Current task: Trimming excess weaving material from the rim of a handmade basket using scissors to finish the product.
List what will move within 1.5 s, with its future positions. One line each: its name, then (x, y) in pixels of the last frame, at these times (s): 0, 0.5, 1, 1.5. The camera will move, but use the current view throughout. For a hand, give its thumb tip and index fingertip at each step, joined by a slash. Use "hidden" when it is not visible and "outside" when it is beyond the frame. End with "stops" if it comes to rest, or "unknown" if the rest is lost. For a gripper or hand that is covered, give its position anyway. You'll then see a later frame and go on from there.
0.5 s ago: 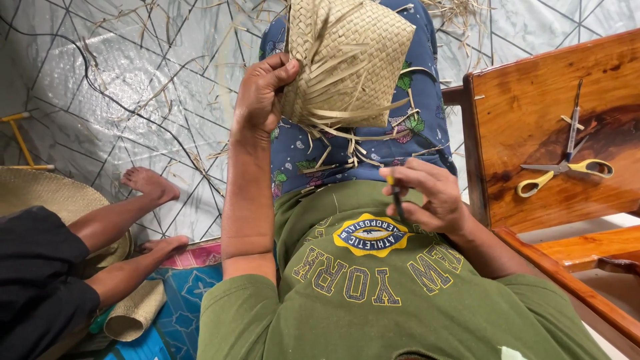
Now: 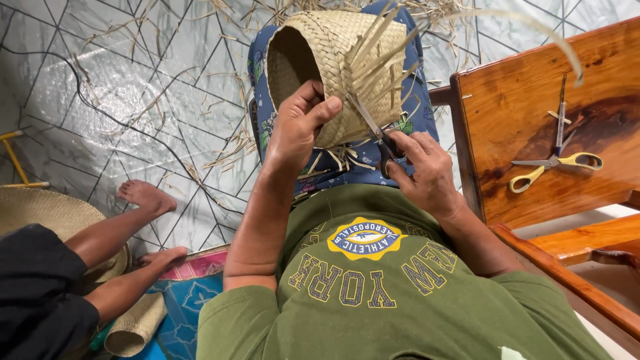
left hand: (335, 100)/(334, 98) (344, 103)/(341, 105) (345, 103)/(338, 108) (351, 109)/(349, 112)

